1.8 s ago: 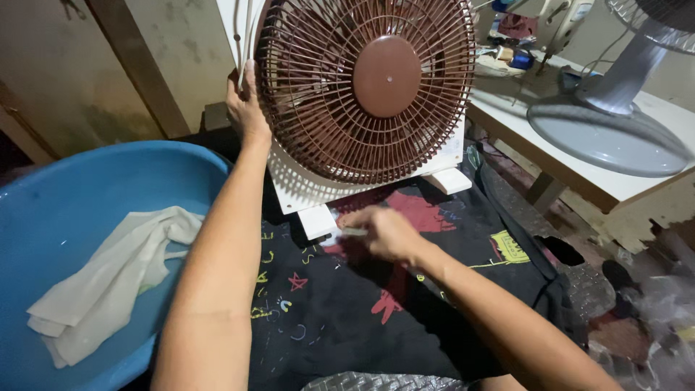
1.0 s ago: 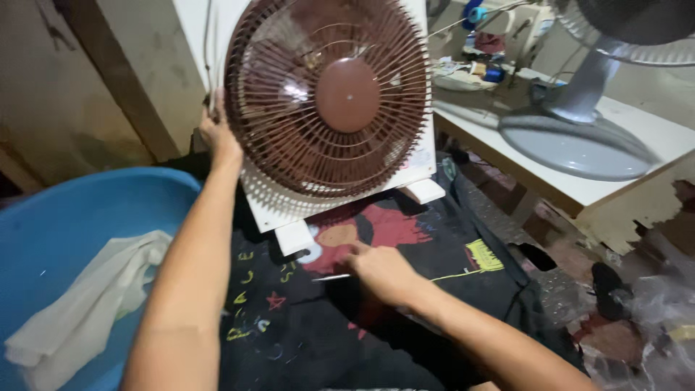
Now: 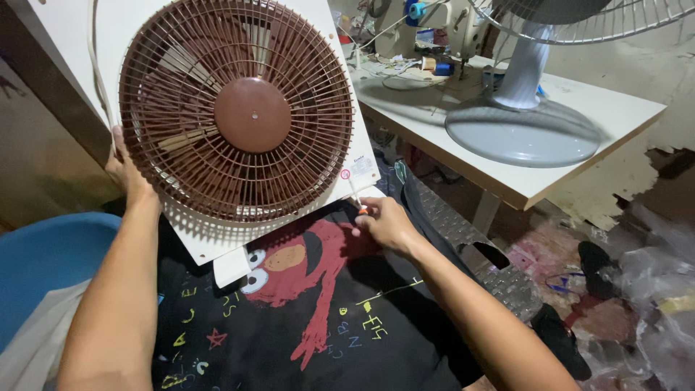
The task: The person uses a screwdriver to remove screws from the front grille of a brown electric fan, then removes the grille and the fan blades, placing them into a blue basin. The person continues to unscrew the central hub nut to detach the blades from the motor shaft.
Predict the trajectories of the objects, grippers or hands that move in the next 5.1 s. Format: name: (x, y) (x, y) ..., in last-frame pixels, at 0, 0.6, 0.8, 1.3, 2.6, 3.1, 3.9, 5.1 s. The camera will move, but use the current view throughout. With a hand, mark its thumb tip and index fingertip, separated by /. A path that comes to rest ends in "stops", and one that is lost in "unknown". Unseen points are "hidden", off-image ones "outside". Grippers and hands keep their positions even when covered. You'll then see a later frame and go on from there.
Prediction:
screwdriver: (361, 206) (356, 192) (355, 190) (345, 177) hidden (348, 181) (347, 184) (341, 177)
left hand: (117, 129)/(138, 132) (119, 129)/(139, 135) (123, 127)/(145, 137) (127, 126)/(151, 139) (130, 127)/(149, 132) (131, 128)/(147, 134) (130, 130)/(150, 133) (125, 130)/(130, 140)
right hand: (360, 221)/(360, 200) (350, 195)/(354, 188) (348, 194)/(351, 184) (355, 183)/(364, 188) (348, 202)/(353, 201) (350, 183)/(352, 188) (349, 187)/(351, 190) (352, 190)/(360, 190)

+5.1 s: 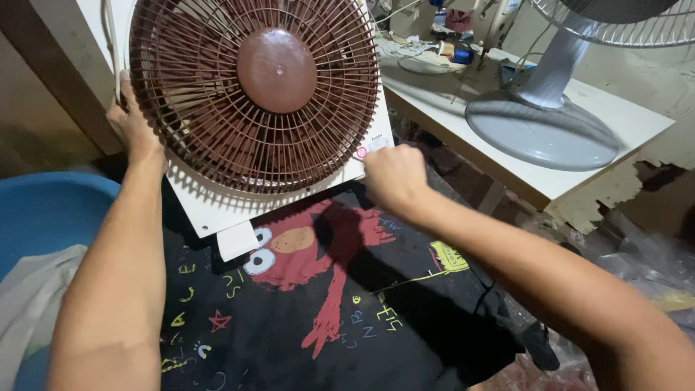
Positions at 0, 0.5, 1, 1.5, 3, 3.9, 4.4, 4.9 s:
screwdriver: (362, 161) (374, 164) (366, 161) (368, 165) (372, 176) (379, 168) (368, 163) (366, 172)
left hand: (121, 75)/(124, 88) (124, 75)/(144, 85) (126, 75)/(148, 85) stops
right hand: (373, 176)/(380, 176) (380, 159)/(397, 168) (371, 176)/(369, 149) (377, 170)/(386, 162) (370, 182)/(371, 152) (366, 166)/(366, 159) (360, 153)/(356, 164) (354, 164)/(356, 168)

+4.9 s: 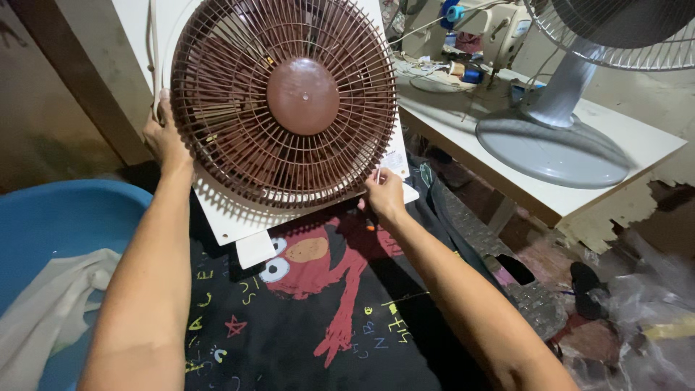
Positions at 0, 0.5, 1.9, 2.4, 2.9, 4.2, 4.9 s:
screwdriver: (377, 185) (402, 239) (446, 163) (462, 238) (496, 256) (406, 308) (387, 269)
round brown fan grille: (294, 96) (295, 99) (338, 135) (331, 182) (344, 312) outside outside
left hand: (163, 93)/(177, 100) (164, 93)/(176, 102) (183, 145)/(185, 135) (174, 185)/(126, 173) (124, 283)/(197, 269) outside (219, 217)/(223, 176)
right hand: (366, 177)/(367, 181) (397, 249)/(399, 248) (434, 153)/(430, 131) (470, 204)/(459, 183) (482, 262)/(457, 245) (380, 313)/(366, 295) (388, 272)/(366, 262)

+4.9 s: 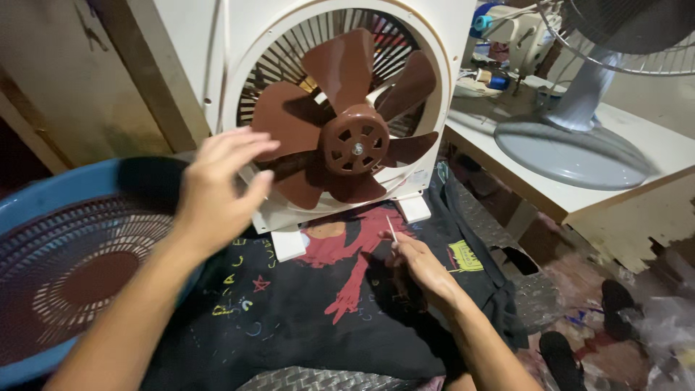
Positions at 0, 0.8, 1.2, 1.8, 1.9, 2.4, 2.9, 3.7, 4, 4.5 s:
screwdriver: (396, 244) (397, 236) (415, 193) (384, 159) (382, 159) (372, 148) (381, 156) (379, 158) (381, 157) (373, 154)
left hand: (264, 173)/(270, 141) (366, 154)/(357, 107) (358, 161)/(346, 109) (336, 134)/(280, 81) (328, 125)/(263, 79) (316, 104)/(288, 77) (314, 106)/(282, 77) stops
right hand: (397, 246)/(379, 238) (396, 239)/(385, 243) (393, 192)/(392, 200) (363, 141)/(363, 162) (362, 142)/(361, 161) (364, 155)/(371, 141) (361, 157)/(378, 149) (358, 154)/(376, 148) (358, 154)/(378, 153) (364, 157)/(372, 138)

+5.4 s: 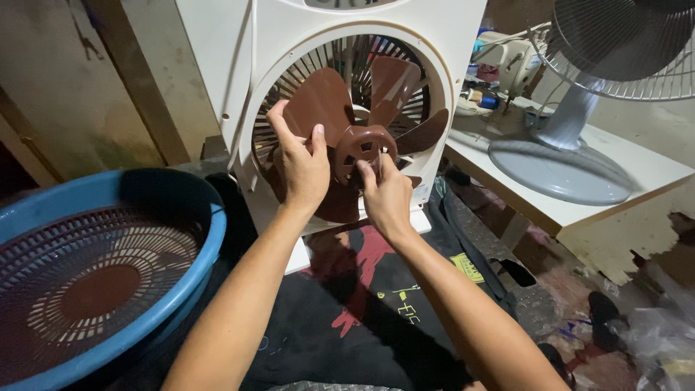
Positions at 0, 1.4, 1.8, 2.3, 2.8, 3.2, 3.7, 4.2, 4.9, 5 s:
screwdriver: (381, 172) (380, 169) (376, 168) (379, 173) (380, 173) (407, 227) (428, 261) (383, 171) (387, 157) (389, 161)
small metal hub nut: hidden hidden hidden (368, 165) (368, 166) (397, 236) hidden hidden (433, 283) (433, 283)
right hand: (361, 163)/(373, 168) (365, 162)/(375, 169) (362, 165)/(380, 162) (364, 168)/(378, 161) (365, 170)/(379, 164) (396, 238)/(403, 232) (430, 276)/(432, 267) (368, 176)/(379, 158) (376, 168)/(378, 151) (372, 166)/(377, 156)

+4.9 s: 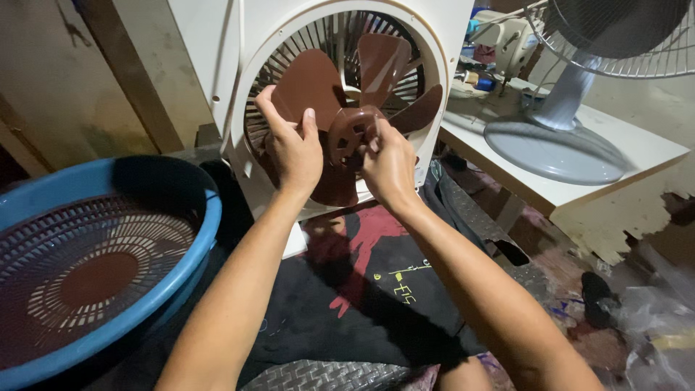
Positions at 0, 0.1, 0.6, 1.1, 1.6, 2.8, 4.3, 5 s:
screwdriver: (378, 139) (380, 143) (391, 159) (389, 156) (392, 159) (414, 176) (394, 179) hidden
brown fan blade assembly: (357, 138) (357, 138) (358, 138) (358, 139) (358, 139) (361, 141) (363, 141) (365, 172)
round metal washer: (363, 149) (362, 149) (363, 148) (363, 149) (362, 151) (412, 268) stops
left hand: (308, 112)/(275, 87) (308, 112)/(274, 86) (307, 114)/(273, 89) (322, 152)/(284, 118) (352, 169)/(353, 150) (363, 142)/(331, 119) (357, 141)/(330, 132) (351, 176)/(324, 163)
right hand: (367, 150)/(369, 133) (363, 148)/(369, 138) (368, 148)/(368, 150) (374, 150)/(369, 140) (369, 150)/(371, 146) (387, 176)/(392, 171) (363, 154)/(382, 155) (376, 200)/(396, 186)

